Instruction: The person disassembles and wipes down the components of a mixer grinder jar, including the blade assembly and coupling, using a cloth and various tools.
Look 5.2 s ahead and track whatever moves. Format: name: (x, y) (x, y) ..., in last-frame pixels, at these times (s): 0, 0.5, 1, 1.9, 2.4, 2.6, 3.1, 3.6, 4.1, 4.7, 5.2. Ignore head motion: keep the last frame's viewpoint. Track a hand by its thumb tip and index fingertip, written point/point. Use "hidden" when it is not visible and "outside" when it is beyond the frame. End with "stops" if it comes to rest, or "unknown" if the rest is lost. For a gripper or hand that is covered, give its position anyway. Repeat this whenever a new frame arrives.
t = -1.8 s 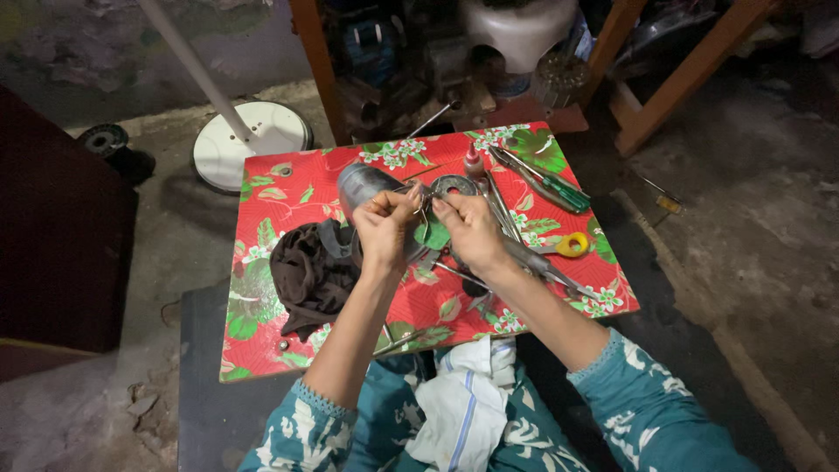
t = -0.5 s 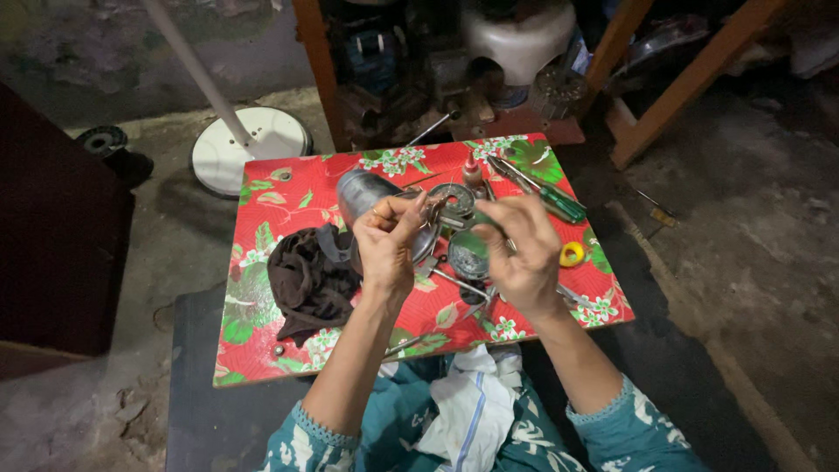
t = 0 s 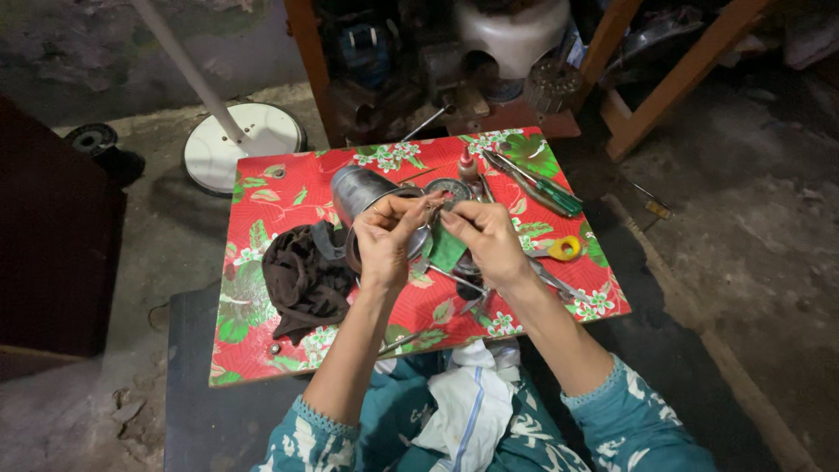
dark brown cloth: (307, 279) (307, 279) (307, 279) (307, 279) (307, 279) (307, 279) (308, 279) (334, 262) (327, 272) stops
green sandpaper piece: (448, 246) (440, 242) hidden hidden (456, 245) (467, 230) stops
left hand: (421, 207)/(424, 207) (415, 205)/(415, 207) (419, 208)/(418, 211) (426, 214)/(423, 215) (401, 199)/(401, 202) (404, 192)/(403, 196) (412, 189)/(410, 197) (407, 190)/(405, 193) (420, 201)/(418, 207) (420, 205)/(418, 211) (431, 209)/(434, 200)
right hand: (442, 216)/(445, 232) (440, 225)/(447, 220) (440, 231)/(446, 228) (443, 224)/(448, 220) (459, 219)/(471, 203) (417, 277)/(416, 268) (355, 299)/(354, 284) (479, 225)/(478, 229) (444, 228)/(442, 207) (451, 230)/(448, 229) (449, 231)/(454, 217)

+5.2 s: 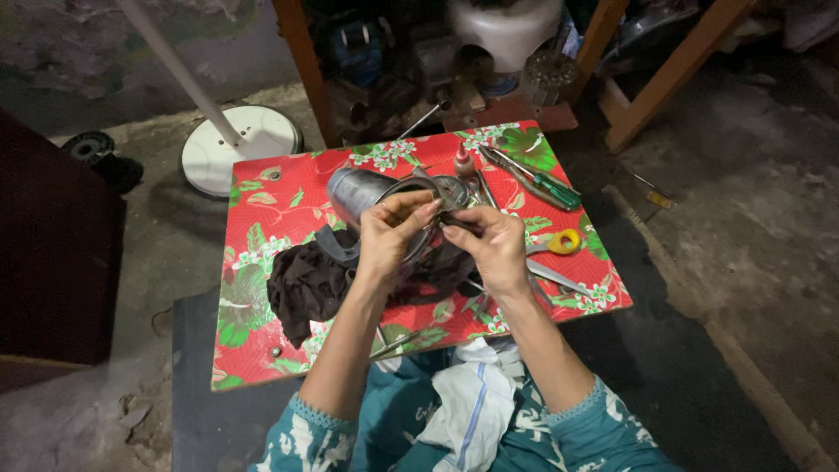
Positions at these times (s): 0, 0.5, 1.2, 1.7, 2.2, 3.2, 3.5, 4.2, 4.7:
steel mixer jar: (371, 199) (371, 199) (371, 199) (371, 199) (371, 199) (371, 199) (371, 199) (371, 199) (393, 223)
metal blade assembly: (440, 215) (429, 214) (426, 220) (448, 218) (412, 201) (418, 204) (428, 219) (453, 225) (470, 221)
left hand: (428, 209)/(431, 199) (422, 198)/(423, 204) (417, 207)/(420, 214) (438, 212)/(440, 214) (394, 192)/(400, 194) (408, 201)/(409, 194) (403, 205)/(414, 194) (401, 211)/(381, 180) (375, 186)/(380, 175)
right hand: (447, 230)/(452, 216) (446, 240)/(437, 225) (437, 231)/(438, 219) (461, 221)/(462, 224) (419, 268)/(409, 252) (453, 238)/(464, 224) (427, 242)/(445, 216) (457, 226)/(468, 204) (469, 236)/(483, 198)

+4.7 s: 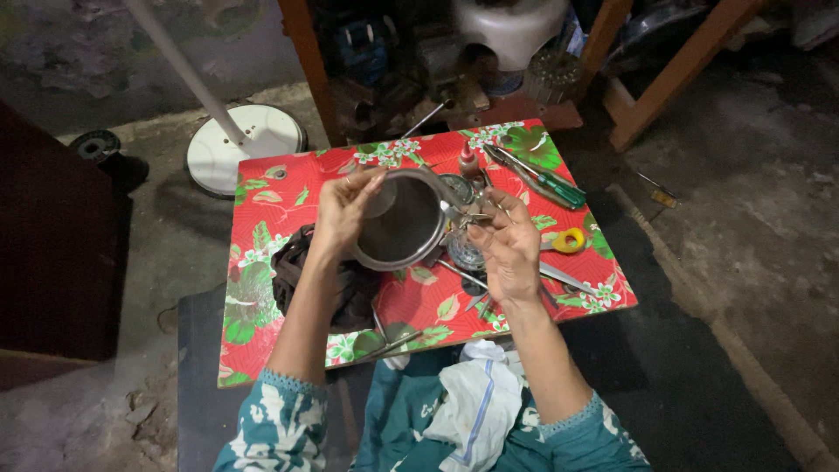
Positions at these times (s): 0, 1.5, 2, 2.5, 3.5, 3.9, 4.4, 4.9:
steel mixer jar: (397, 216) (422, 233) (423, 233) (422, 233) (423, 225) stops
metal blade assembly: (475, 216) (417, 222) (415, 222) (416, 222) (408, 218) (406, 216) hidden hidden
left hand: (380, 182)/(385, 171) (421, 180)/(420, 190) (421, 184)/(426, 187) (423, 183)/(428, 187) (413, 175)/(420, 174) stops
right hand: (474, 231)/(488, 193) (423, 224)/(424, 192) (415, 229)/(415, 194) (414, 229)/(418, 191) (423, 217)/(421, 197) (417, 217)/(421, 200) (408, 216)/(404, 201) (411, 208)/(422, 204)

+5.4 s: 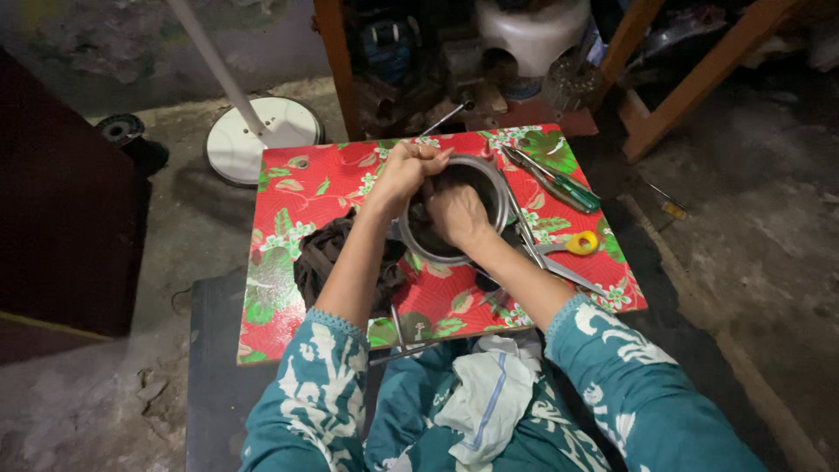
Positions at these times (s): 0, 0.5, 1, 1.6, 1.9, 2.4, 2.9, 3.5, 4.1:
steel mixer jar: (452, 208) (447, 209) (447, 212) (447, 210) (424, 227) (416, 215) (415, 212) (426, 201) (417, 205)
left hand: (439, 165)/(441, 170) (435, 160)/(423, 163) (441, 164)/(430, 171) (441, 163)/(445, 167) (402, 223)/(429, 191) (389, 199)/(381, 165) (413, 191)/(412, 199) (373, 180)/(382, 189) (357, 190)/(370, 182)
right hand: (435, 208)/(430, 186) (434, 200)/(444, 187) (424, 201)/(440, 204) (432, 200)/(440, 197) (497, 159)/(497, 166) (450, 191)/(454, 181) (458, 188)/(462, 186) (499, 181)/(489, 180) (489, 197)/(484, 188)

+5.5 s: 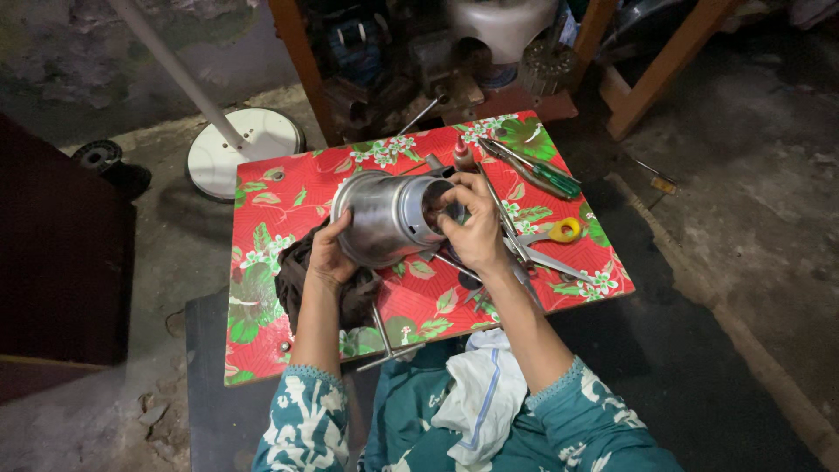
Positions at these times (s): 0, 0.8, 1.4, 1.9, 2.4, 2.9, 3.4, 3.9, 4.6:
steel mixer jar: (389, 218) (393, 213) (401, 200) (409, 223) (428, 224) stops
left hand: (345, 212)/(361, 202) (350, 216)/(362, 202) (421, 264)/(423, 243) (386, 167)/(386, 148) (414, 174)/(422, 162) (415, 176)/(423, 165) (410, 173)/(418, 167) stops
right hand: (440, 219)/(443, 203) (449, 209)/(449, 194) (443, 188)/(450, 182) (435, 194)/(448, 173) (410, 232)/(415, 211) (417, 234)/(419, 233) (414, 241)/(418, 237) (412, 235)/(416, 234) (419, 240)/(414, 234)

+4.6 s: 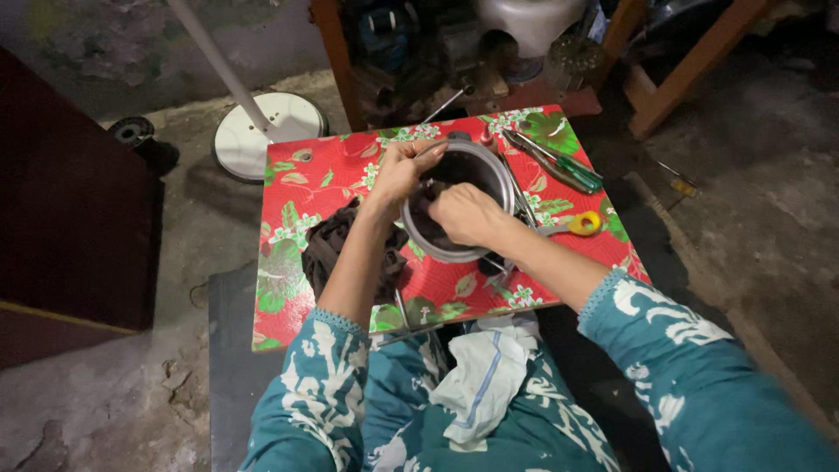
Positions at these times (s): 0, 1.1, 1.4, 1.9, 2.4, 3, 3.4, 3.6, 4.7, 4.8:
right hand: (445, 219)/(440, 213) (440, 210)/(445, 206) (441, 213)/(440, 208) (428, 196)/(434, 197) (444, 211)/(439, 203) (437, 230)/(439, 224) (443, 230)/(453, 225) (447, 225)/(452, 218) (437, 218)/(441, 217) (436, 219)/(439, 218)

